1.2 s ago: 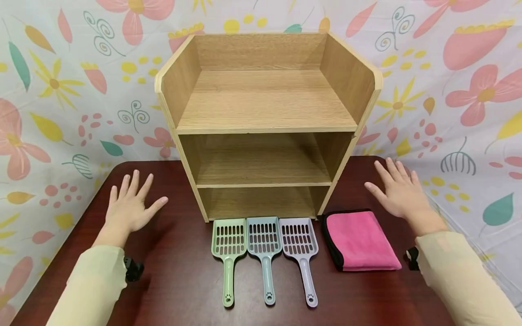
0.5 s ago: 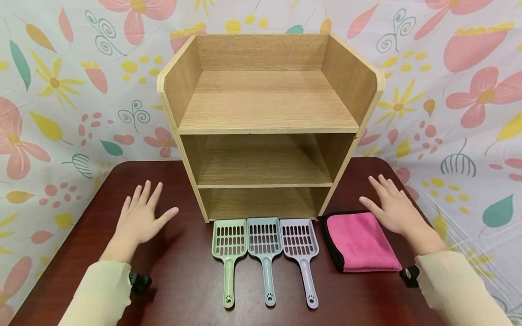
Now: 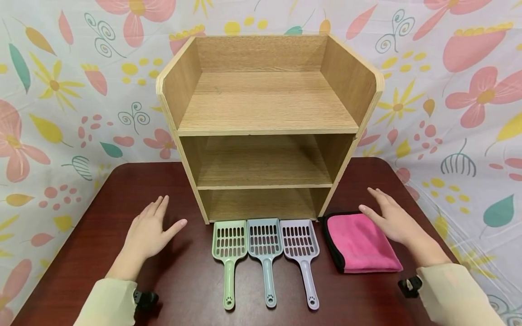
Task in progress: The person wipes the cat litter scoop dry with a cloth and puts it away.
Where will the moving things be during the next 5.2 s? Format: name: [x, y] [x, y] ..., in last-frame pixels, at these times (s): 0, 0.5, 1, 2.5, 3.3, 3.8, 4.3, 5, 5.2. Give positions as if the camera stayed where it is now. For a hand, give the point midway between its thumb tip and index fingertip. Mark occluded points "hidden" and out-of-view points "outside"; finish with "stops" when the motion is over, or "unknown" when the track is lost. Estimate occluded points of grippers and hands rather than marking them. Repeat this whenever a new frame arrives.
green litter scoop: [230, 254] [230, 254] [230, 254] [218, 246] [223, 228] [254, 227] [255, 225] [260, 224] [260, 223]
pink cloth with black trim: [360, 243] [360, 243] [360, 243] [362, 239] [343, 233] [312, 226] [288, 225] [294, 227] [293, 227]
left hand: [184, 208] [194, 216] [211, 237] [221, 254] [218, 240] [244, 232] [253, 227] stops
right hand: [374, 197] [375, 208] [378, 216] [373, 220] [355, 212] [321, 205] [295, 206] stops

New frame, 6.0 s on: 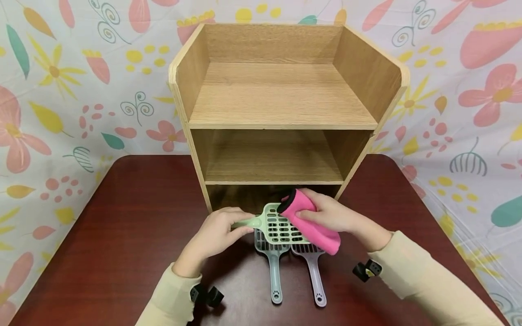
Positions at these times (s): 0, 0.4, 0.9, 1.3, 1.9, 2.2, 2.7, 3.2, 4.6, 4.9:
green litter scoop: [270, 224] [271, 228] [273, 234] [273, 235] [273, 229] [272, 227] [272, 230] [271, 227] [275, 222] [273, 222]
right hand: [302, 206] [290, 208] [283, 217] [283, 216] [295, 210] [303, 210] [286, 211] [293, 208] [302, 214] [305, 208]

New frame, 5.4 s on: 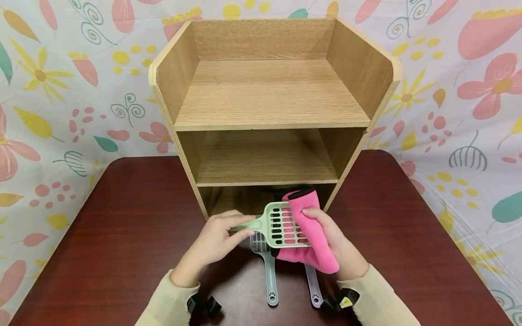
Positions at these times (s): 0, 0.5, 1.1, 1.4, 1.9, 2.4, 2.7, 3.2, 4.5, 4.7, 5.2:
green litter scoop: [270, 225] [270, 224] [266, 223] [264, 210] [277, 207] [282, 207] [280, 207] [279, 206] [278, 206] [278, 207] [271, 208]
pink cloth with black trim: [312, 229] [310, 229] [311, 231] [319, 223] [300, 222] [300, 222] [310, 216] [295, 226] [296, 225] [297, 225] [305, 218]
left hand: [263, 226] [262, 225] [257, 224] [255, 217] [271, 223] [270, 227] [268, 227] [271, 226] [270, 224] [270, 226] [262, 224]
right hand: [297, 209] [297, 214] [307, 209] [320, 197] [312, 200] [314, 202] [323, 196] [304, 207] [303, 206] [304, 206] [313, 196]

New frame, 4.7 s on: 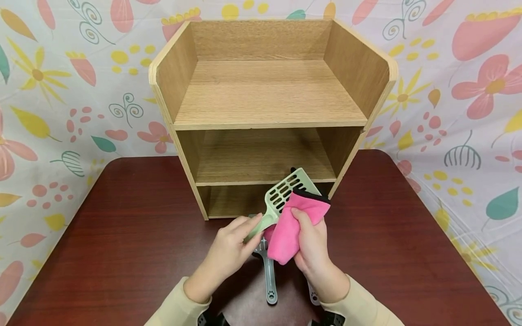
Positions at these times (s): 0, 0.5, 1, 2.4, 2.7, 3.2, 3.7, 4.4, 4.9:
green litter scoop: [277, 206] [270, 207] [267, 219] [264, 218] [265, 217] [261, 216] [264, 224] [270, 240] [274, 247]
pink cloth with black trim: [295, 224] [303, 216] [311, 217] [303, 228] [302, 226] [313, 218] [318, 221] [308, 237] [306, 241]
left hand: [269, 225] [261, 223] [258, 228] [255, 223] [255, 223] [252, 222] [253, 227] [262, 238] [267, 241]
right hand: [303, 205] [311, 195] [310, 198] [296, 212] [297, 202] [311, 196] [314, 198] [298, 222] [293, 225]

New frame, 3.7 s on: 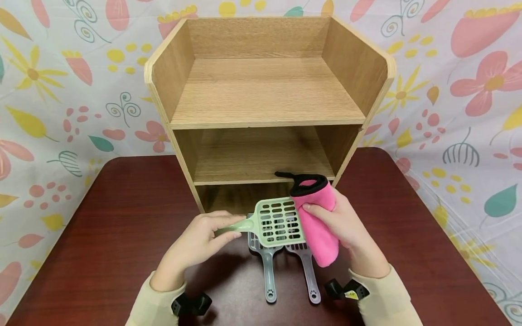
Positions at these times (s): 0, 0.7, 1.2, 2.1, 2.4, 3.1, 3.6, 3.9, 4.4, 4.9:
green litter scoop: [263, 223] [268, 239] [273, 246] [275, 236] [275, 236] [272, 228] [275, 215] [283, 212] [283, 213] [275, 212]
pink cloth with black trim: [316, 219] [307, 235] [304, 240] [315, 237] [315, 235] [313, 231] [313, 227] [303, 227] [306, 228] [316, 221]
left hand: [251, 226] [261, 237] [266, 240] [264, 236] [265, 236] [257, 231] [262, 225] [274, 229] [272, 232] [257, 225]
right hand: [312, 197] [296, 220] [291, 224] [302, 224] unknown

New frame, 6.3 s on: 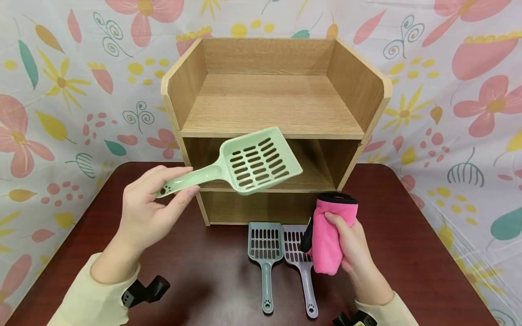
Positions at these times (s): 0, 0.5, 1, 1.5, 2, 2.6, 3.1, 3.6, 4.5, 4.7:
green litter scoop: [235, 168] [225, 137] [217, 122] [209, 113] [213, 108] [217, 100] [216, 92] stops
left hand: [203, 180] [195, 153] [193, 136] [204, 138] [210, 138] [229, 127] [227, 115] [223, 110] [220, 156] [221, 169]

